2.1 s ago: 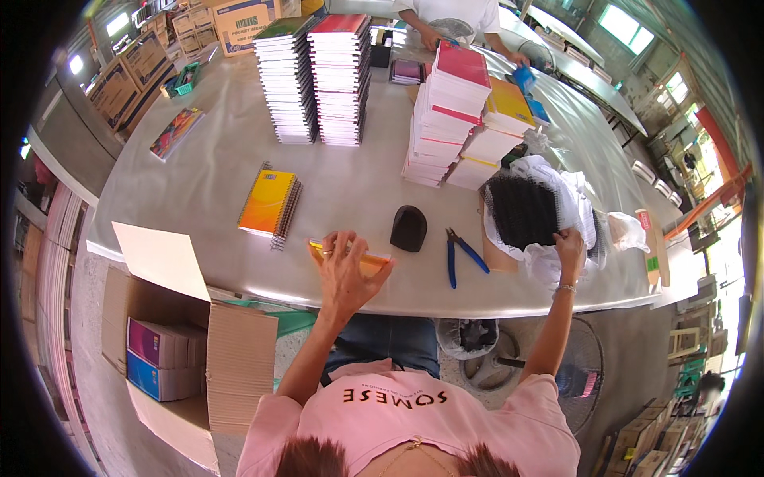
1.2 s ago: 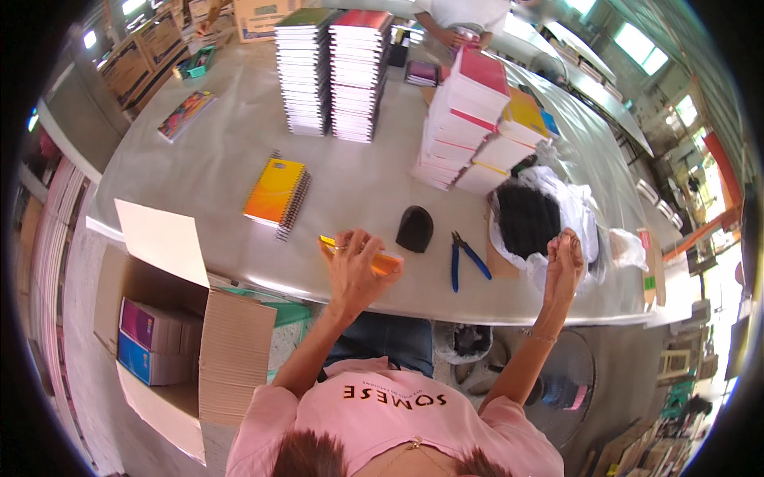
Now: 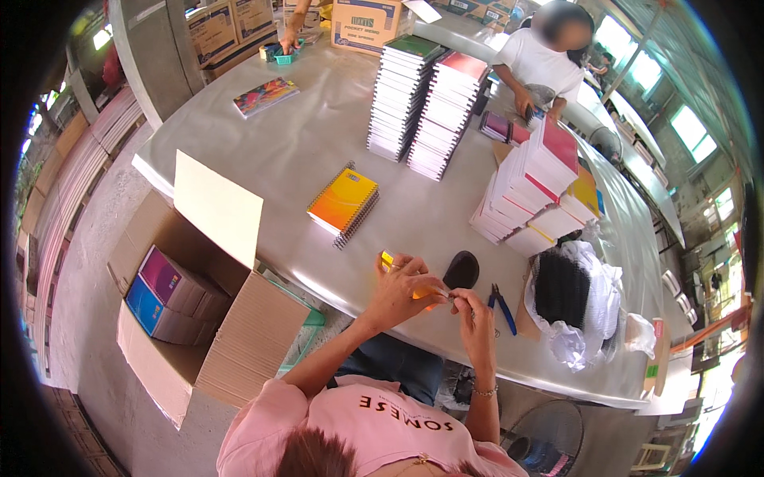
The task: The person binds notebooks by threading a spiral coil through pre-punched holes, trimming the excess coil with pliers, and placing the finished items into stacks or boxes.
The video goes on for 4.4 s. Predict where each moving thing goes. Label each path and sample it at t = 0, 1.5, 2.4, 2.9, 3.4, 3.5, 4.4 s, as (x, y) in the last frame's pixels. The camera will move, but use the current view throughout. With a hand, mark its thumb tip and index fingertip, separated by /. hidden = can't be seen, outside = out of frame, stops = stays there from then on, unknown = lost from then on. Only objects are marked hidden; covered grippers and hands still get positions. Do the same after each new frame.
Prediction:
black spiral coil: (455, 299) (456, 299) (453, 291) (456, 301) (457, 317) (460, 318) (449, 327)
black rounded pad: (462, 271) (462, 271) (462, 271) (462, 271) (461, 270) (460, 270) (454, 291)
left hand: (441, 300)/(438, 289) (432, 299)/(445, 281) (418, 286)/(401, 265) (427, 288)/(408, 250) (422, 294)/(405, 254) stops
right hand: (459, 298)/(456, 293) (451, 300)/(454, 293) (437, 290)/(443, 283) (439, 288)/(441, 284) (453, 294)/(464, 269) (451, 296)/(461, 270) (452, 314)/(454, 303)

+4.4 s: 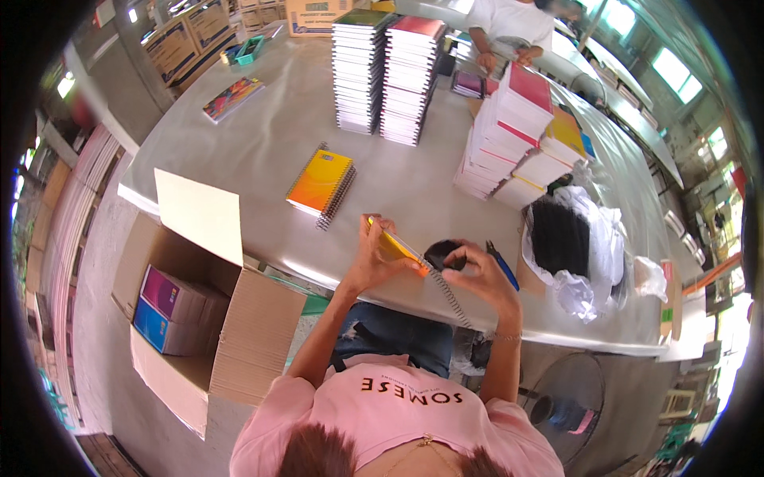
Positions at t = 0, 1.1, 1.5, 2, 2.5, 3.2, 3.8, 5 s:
yellow-orange notebook: (398, 248) (398, 253) (398, 256) (402, 265) (406, 266) (415, 254) (412, 253) (439, 253)
black spiral coil: (448, 293) (440, 285) (436, 294) (426, 284) (421, 276) (424, 247) (419, 248) (444, 246)
black rounded pad: (445, 255) (433, 256) (429, 268) (434, 258) (427, 255) (469, 239) stops
blue-handled pliers: (500, 265) (500, 265) (500, 265) (500, 265) (500, 265) (500, 265) (500, 265) (476, 287)
left hand: (417, 268)/(393, 226) (414, 276)/(387, 211) (412, 277)/(393, 218) (412, 278)/(401, 226) (418, 281)/(402, 227) (406, 250)/(410, 236) (407, 252)/(411, 232) (415, 248)/(411, 240)
right hand: (448, 279)/(449, 267) (439, 276)/(438, 268) (444, 288)/(440, 278) (439, 292)/(438, 281) (434, 274)/(437, 265) (423, 257)/(427, 241) (419, 251)/(422, 241) (470, 287)/(487, 262)

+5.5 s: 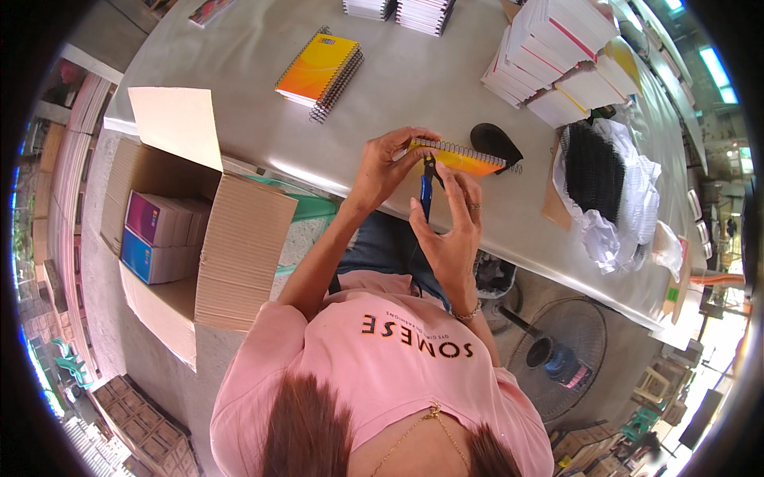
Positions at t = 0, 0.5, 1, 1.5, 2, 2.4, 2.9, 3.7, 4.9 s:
yellow-orange notebook: (461, 160) (458, 154) (450, 151) (314, 54) (317, 64) stops
yellow-orange notebook: (622, 62) (622, 62) (622, 62) (622, 62) (622, 62) (622, 62) (622, 62) (622, 62) (454, 108)
black spiral coil: (467, 153) (458, 144) (452, 140) (299, 31) (301, 47) (304, 45) (303, 47) (301, 52) (301, 52)
blue-handled pliers: (427, 186) (417, 184) (428, 204) (533, 192) (537, 203) stops
left hand: (429, 152)/(433, 138) (414, 151)/(427, 138) (412, 149)/(419, 133) (285, 52)/(276, 52) (287, 70)/(279, 73) (298, 46)/(301, 52) (295, 50)/(297, 52) (275, 60)/(266, 43) (467, 107)/(470, 92)
right hand: (417, 204)/(443, 165) (407, 202)/(430, 165) (445, 198)/(428, 180) (520, 196)/(540, 178) (462, 162)/(464, 146) (341, 98)/(365, 81) (301, 91)/(340, 77) (560, 102)/(584, 103) (550, 155)/(557, 148)

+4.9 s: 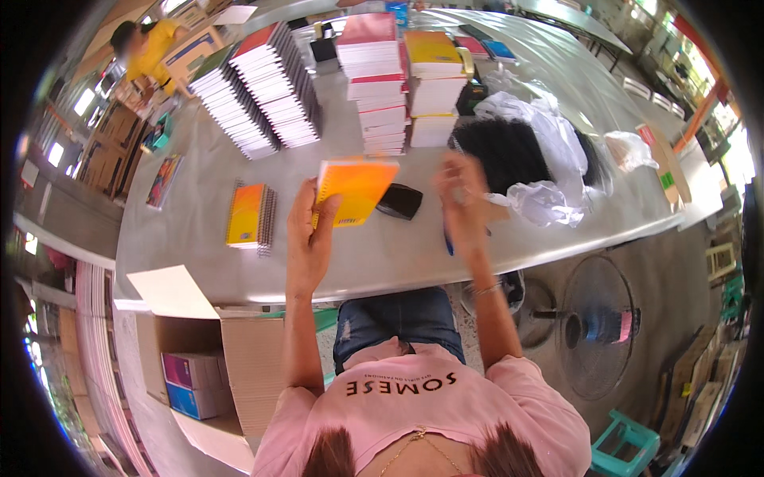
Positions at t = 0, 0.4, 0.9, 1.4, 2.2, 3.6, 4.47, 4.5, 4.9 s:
yellow-orange notebook: (353, 191) (340, 245) (340, 253) (354, 244) (353, 241) (348, 246) (358, 239) stops
black spiral coil: hidden hidden (553, 139) (568, 133) (403, 232) (408, 234) (417, 255) (417, 256) (418, 263)
black rounded pad: (400, 200) (400, 200) (400, 200) (400, 200) (400, 200) (400, 200) (399, 187) (397, 186) (391, 230)
left hand: (336, 194)/(337, 181) (339, 242)/(344, 233) (378, 255)/(352, 242) (380, 246)/(357, 240) (378, 244)/(360, 235) (347, 241)/(317, 227) (356, 244)/(328, 225) (356, 245)/(328, 225) (370, 253)/(335, 225)
right hand: (441, 177)/(445, 165) (552, 168)/(557, 166) (562, 155)/(567, 151) (573, 152)/(576, 148) (393, 237)/(394, 226) (376, 235)/(376, 233) (405, 210)/(407, 192) (404, 211)/(406, 193) (419, 234)/(411, 232)

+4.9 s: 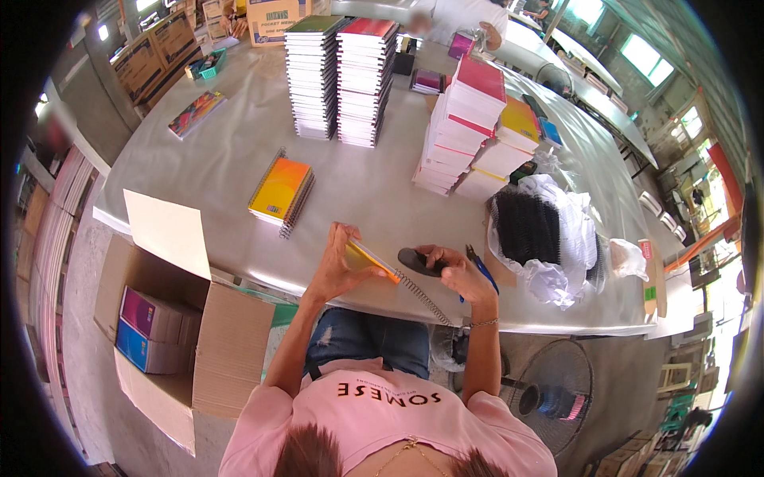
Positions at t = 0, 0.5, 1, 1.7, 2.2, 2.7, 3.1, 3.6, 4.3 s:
yellow-orange notebook: (371, 261) (371, 260) (375, 261) (381, 268) (381, 271) (383, 273) (384, 272) (394, 262) (397, 263)
black spiral coil: (424, 298) (422, 297) (419, 295) (431, 305) (412, 293) (406, 294) (397, 278) (402, 254) (405, 255)
black rounded pad: (420, 262) (418, 254) (411, 266) (408, 279) (405, 262) (396, 274) (396, 259) (413, 232) (413, 232)
blue-handled pliers: (480, 267) (480, 267) (480, 267) (480, 267) (480, 267) (480, 267) (480, 267) (470, 261) (503, 276)
left hand: (382, 274)/(358, 236) (383, 277)/(358, 232) (387, 281)/(358, 215) (393, 286)/(373, 227) (393, 289)/(374, 229) (392, 292)/(377, 232) (394, 290)/(378, 231) (382, 259)/(372, 239) (375, 255)/(374, 249)
right hand: (441, 273)/(428, 268) (418, 277)/(419, 267) (416, 282)/(419, 270) (419, 292)/(422, 282) (410, 278)/(415, 271) (410, 294)/(411, 283) (405, 274)/(409, 270) (451, 263)/(479, 243) (526, 274)/(500, 258)

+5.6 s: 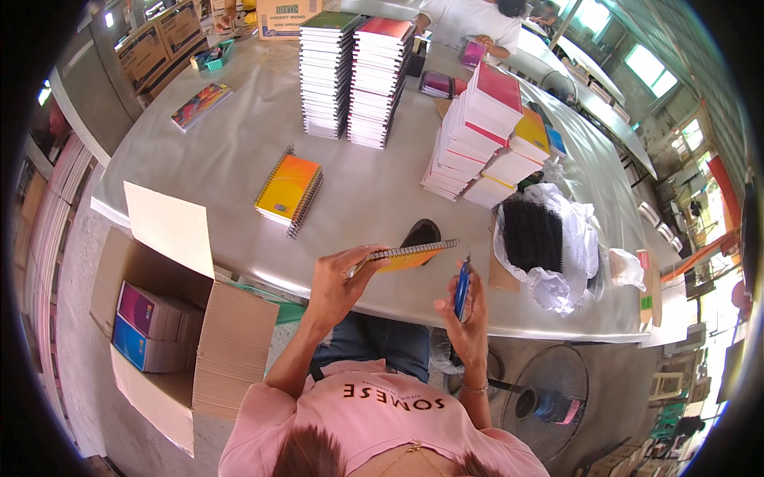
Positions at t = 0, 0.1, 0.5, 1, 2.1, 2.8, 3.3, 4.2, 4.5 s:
yellow-orange notebook: (401, 259) (401, 258) (407, 262) (406, 266) (406, 268) (406, 269) (410, 266) (440, 241) (451, 237)
black spiral coil: (408, 250) (409, 249) (415, 251) (414, 253) (412, 257) (412, 259) (415, 255) (443, 231) (452, 225)
blue-handled pliers: (463, 285) (455, 286) (456, 289) (452, 285) (443, 291) (441, 290) (430, 293) (432, 277) (436, 282)
left hand: (382, 262)/(382, 249) (380, 262)/(381, 249) (385, 264)/(387, 251) (387, 266)/(388, 254) (387, 270)/(387, 256) (388, 271)/(388, 259) (391, 270)/(391, 255) (415, 248)/(420, 228) (425, 243)/(431, 223)
right hand: (433, 301)/(461, 266) (424, 302)/(456, 266) (422, 303)/(459, 269) (424, 300)/(457, 270) (420, 306)/(450, 273) (418, 307)/(448, 274) (414, 306)/(438, 275) (400, 300)/(438, 258) (402, 299)/(442, 257)

